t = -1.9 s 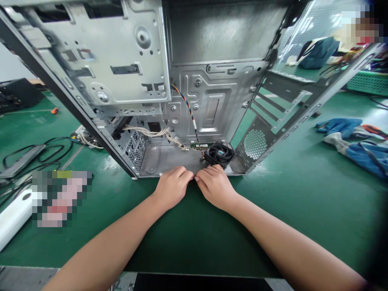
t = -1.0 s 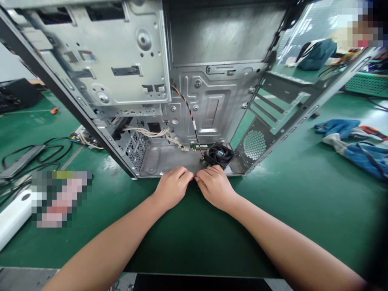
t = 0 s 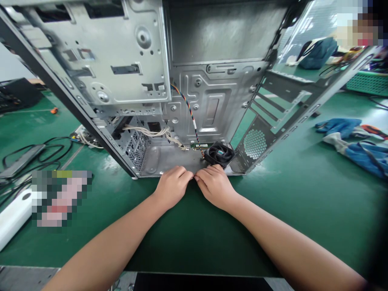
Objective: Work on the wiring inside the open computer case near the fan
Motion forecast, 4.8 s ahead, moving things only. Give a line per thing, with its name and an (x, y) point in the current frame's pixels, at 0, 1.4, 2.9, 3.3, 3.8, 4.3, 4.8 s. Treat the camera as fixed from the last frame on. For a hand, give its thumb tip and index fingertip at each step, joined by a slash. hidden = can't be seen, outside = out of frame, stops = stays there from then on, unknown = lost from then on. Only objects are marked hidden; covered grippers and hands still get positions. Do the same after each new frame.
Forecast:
black cooling fan: (219, 154) (219, 154) (220, 154) (221, 156) (222, 157) (227, 155) (227, 155)
left hand: (189, 177)/(188, 179) (191, 176)/(188, 179) (184, 169)/(185, 172) (183, 167)/(185, 169) (185, 167)/(187, 169) (188, 169)/(189, 171) (190, 172)/(191, 173)
right hand: (198, 176)/(199, 182) (200, 175)/(201, 180) (201, 167)/(197, 168) (199, 167)/(192, 165) (200, 167)/(197, 166) (203, 169)/(203, 168) (201, 173)/(194, 171)

